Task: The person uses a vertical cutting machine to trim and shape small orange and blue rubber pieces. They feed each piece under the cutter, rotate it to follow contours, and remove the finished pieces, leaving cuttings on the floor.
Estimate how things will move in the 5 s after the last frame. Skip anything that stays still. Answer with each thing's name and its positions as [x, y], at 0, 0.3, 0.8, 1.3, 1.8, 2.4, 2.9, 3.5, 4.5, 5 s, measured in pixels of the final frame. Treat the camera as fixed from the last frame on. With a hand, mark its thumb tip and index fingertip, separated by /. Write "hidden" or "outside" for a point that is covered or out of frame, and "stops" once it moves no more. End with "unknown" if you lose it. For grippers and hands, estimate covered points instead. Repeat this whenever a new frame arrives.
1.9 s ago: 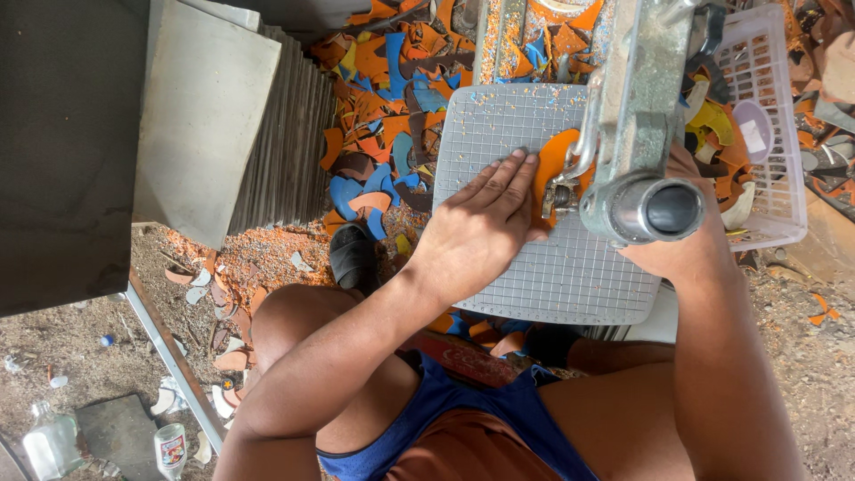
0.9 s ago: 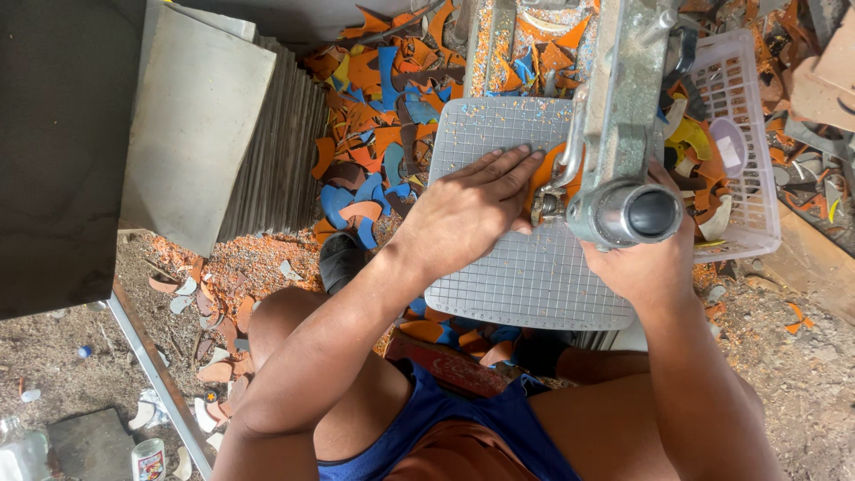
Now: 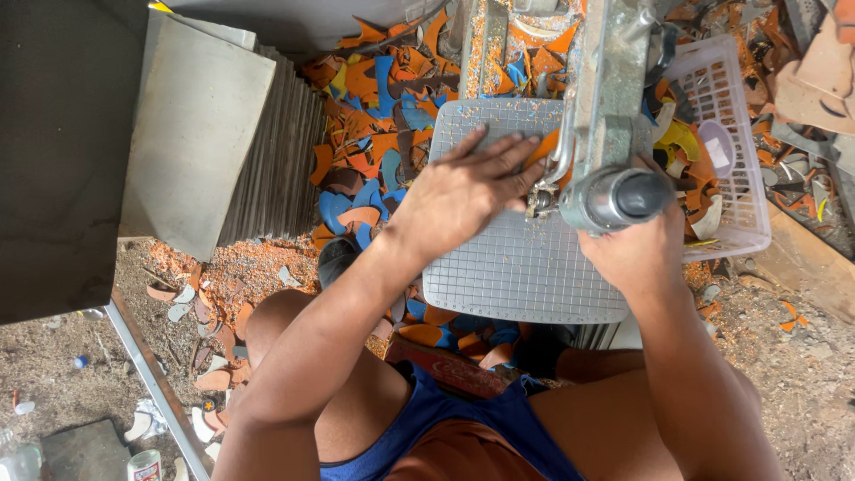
curved orange rubber piece: [546, 147] [517, 144] [325, 113] hidden hidden hidden hidden hidden hidden hidden
small orange rubber cutout: hidden hidden [627, 224] [610, 215] [619, 228] hidden hidden hidden hidden hidden
wide orange rubber piece: [425, 333] [425, 333] [425, 333] [425, 333] [425, 333] [425, 333] [463, 337] [526, 345] [526, 247] [533, 239]
left hand: [525, 215]/[544, 164] [506, 192]/[492, 149] [335, 137]/[283, 88] outside [310, 54]/[283, 14] [413, 331]/[410, 334] [431, 318]/[424, 318] [487, 358]/[493, 356] [527, 294]/[507, 247] [534, 279]/[515, 240]
right hand: [577, 206]/[592, 185] [572, 214]/[581, 192] [626, 228]/[628, 209] [622, 207]/[626, 190] [633, 225]/[631, 204] [790, 163]/[772, 162] [743, 169]/[752, 173] [620, 320]/[610, 297] [581, 277]/[548, 244] [572, 281]/[556, 241]

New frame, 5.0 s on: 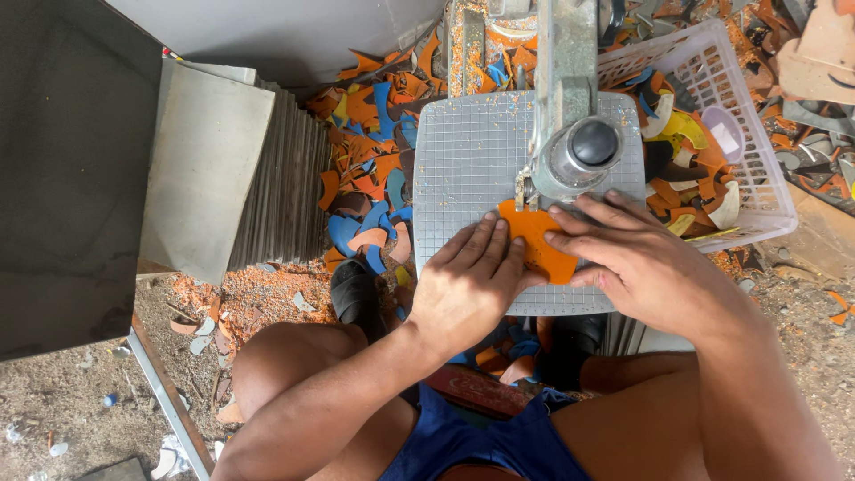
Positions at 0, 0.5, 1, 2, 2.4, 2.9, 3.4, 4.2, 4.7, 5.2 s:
wide orange rubber piece: [537, 242] [537, 240] [535, 238] [535, 234] [535, 231] [529, 232] [522, 231] [515, 219] [516, 212] [515, 205]
left hand: [537, 279]/[514, 241] [538, 277]/[512, 238] [518, 267]/[509, 235] [526, 266]/[511, 231] [524, 262]/[510, 223] [505, 254]/[508, 215] [498, 254]/[507, 204] [538, 267]/[499, 225] [530, 254]/[501, 218] [524, 248]/[502, 211]
right hand: [578, 280]/[557, 239] [576, 277]/[556, 237] [572, 277]/[558, 237] [569, 274]/[561, 241] [564, 272]/[559, 236] [566, 266]/[554, 234] [543, 265]/[548, 230] [565, 257]/[547, 230] [557, 253]/[550, 232] [548, 246]/[548, 233]

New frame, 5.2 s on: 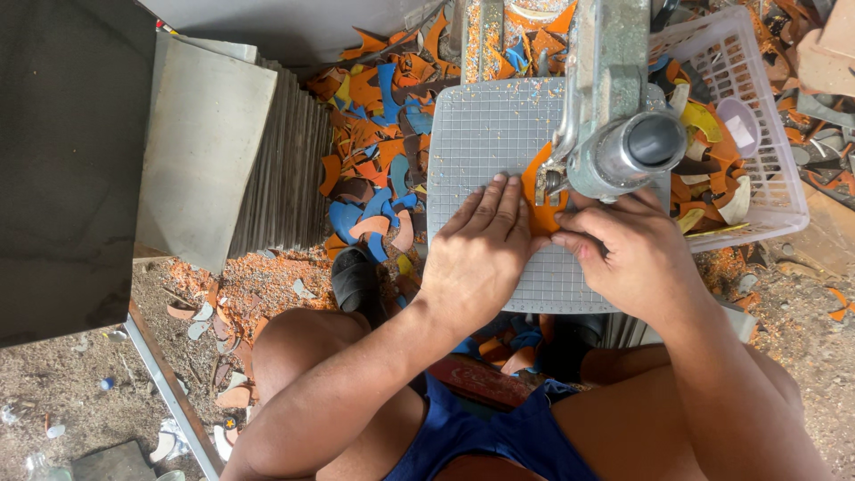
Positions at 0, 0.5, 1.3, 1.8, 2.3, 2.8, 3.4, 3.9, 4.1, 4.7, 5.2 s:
wide orange rubber piece: [538, 196] [537, 191] [538, 185] [538, 178] [539, 172] [540, 167] [546, 158] [549, 153] [551, 144] [478, 156] [355, 196]
left hand: [542, 241]/[520, 202] [537, 236]/[519, 191] [530, 225]/[520, 185] [529, 222]/[521, 177] [530, 216]/[524, 168] [532, 216]/[525, 170] [534, 211]/[528, 165] [534, 206]/[527, 161] [535, 198]/[528, 150] [489, 193]/[447, 115] [335, 222]/[285, 178]
right hand: [566, 239]/[567, 226] [563, 238]/[566, 228] [568, 236]/[564, 225] [567, 234]/[566, 220] [571, 232]/[568, 218] [574, 225]/[571, 207] [576, 219]/[581, 206] [579, 212]/[587, 202] [583, 209]/[586, 192] [588, 222]/[588, 191] [745, 191]/[748, 181]

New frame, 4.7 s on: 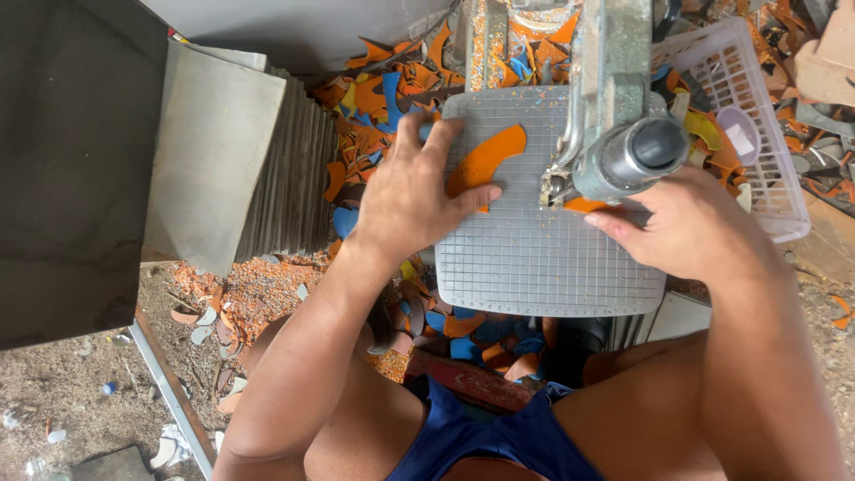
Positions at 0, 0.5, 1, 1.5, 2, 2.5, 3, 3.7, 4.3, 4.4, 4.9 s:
wide orange rubber piece: [482, 160] [362, 200] stops
long curved orange rubber piece: [462, 323] [462, 323] [478, 308] [501, 285] [537, 249] [543, 244] [551, 284] [544, 253] [545, 245] stops
left hand: [494, 195]/[453, 119] [343, 224]/[294, 182] [366, 258]/[356, 223] [384, 256]/[371, 223] [491, 287]/[488, 247] [523, 287]/[502, 240] [486, 270]/[498, 237] [540, 297]/[520, 247] [539, 279]/[521, 247] [537, 275]/[523, 249] [530, 266]/[521, 246]
right hand: [591, 223]/[591, 193] [743, 196]/[745, 185] [462, 333]/[451, 319] [495, 372]/[467, 370] [585, 288]/[548, 269] [576, 300]/[561, 272] [592, 292]/[570, 280] [572, 314]/[566, 278] [573, 299]/[580, 270] [576, 298]/[582, 272] [575, 293]/[575, 260]

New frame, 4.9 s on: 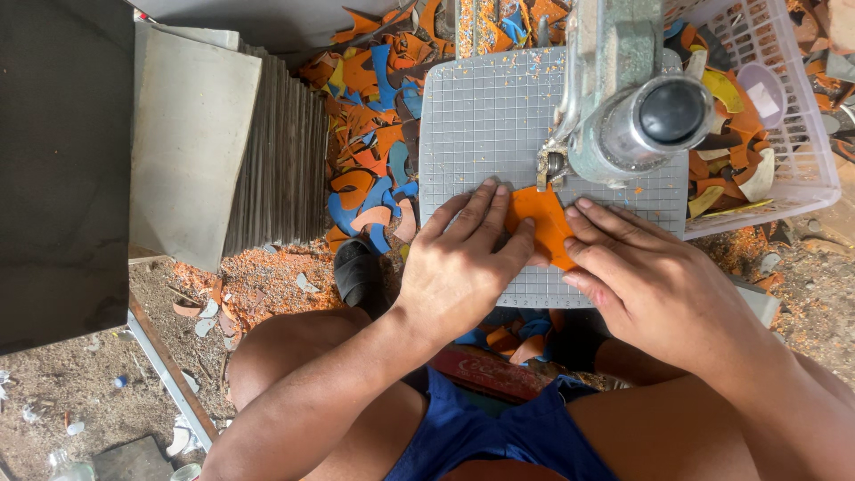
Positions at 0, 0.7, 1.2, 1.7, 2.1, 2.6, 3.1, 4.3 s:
long curved orange rubber piece: [540, 223] [540, 220] [539, 215] [540, 213] [541, 211] [539, 206] [539, 203] [532, 189]
left hand: [526, 251]/[516, 229] [519, 245]/[510, 226] [526, 242]/[503, 226] [528, 239]/[503, 221] [526, 237]/[508, 207] [525, 229]/[508, 191] [522, 220]/[510, 179] [561, 258]/[509, 207]
right hand: [577, 279]/[576, 242] [583, 272]/[573, 247] [577, 266]/[570, 242] [583, 260]/[571, 239] [574, 256]/[568, 237] [561, 253]/[564, 232] [551, 250]/[557, 228] [580, 227]/[589, 184]

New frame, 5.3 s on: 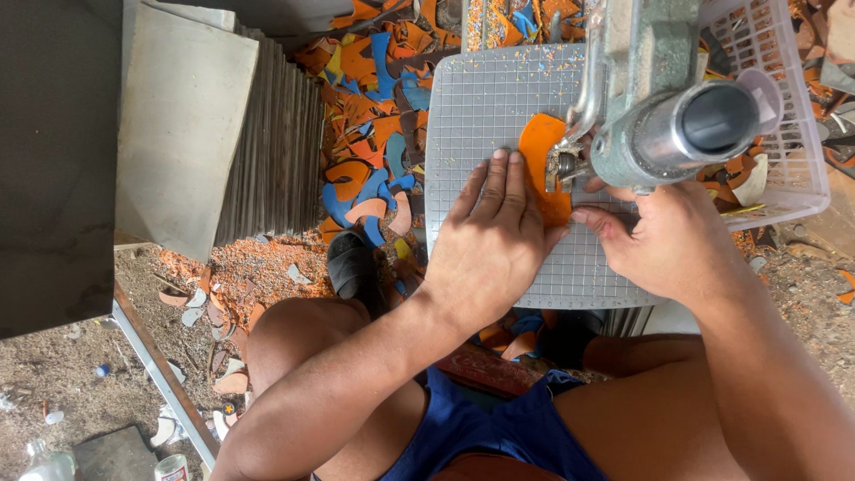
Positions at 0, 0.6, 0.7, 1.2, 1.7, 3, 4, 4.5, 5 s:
long curved orange rubber piece: [542, 168] [545, 158] [545, 158] [549, 149] [547, 146] [563, 127] [538, 77] [328, 174] [339, 187]
left hand: [560, 229]/[519, 186] [550, 225]/[520, 176] [548, 221]/[519, 171] [543, 221]/[521, 163] [550, 211]/[529, 166] [542, 191]/[534, 159] [523, 108]/[520, 64] [324, 198]/[301, 126] [335, 229]/[331, 205]
right hand: [582, 214]/[594, 181] [578, 209]/[591, 179] [578, 210]/[591, 182] [585, 201]/[601, 174] [606, 156]/[606, 131] [620, 155]/[642, 144] [619, 150]/[618, 110] [702, 150]/[725, 128] [547, 284]/[553, 270]

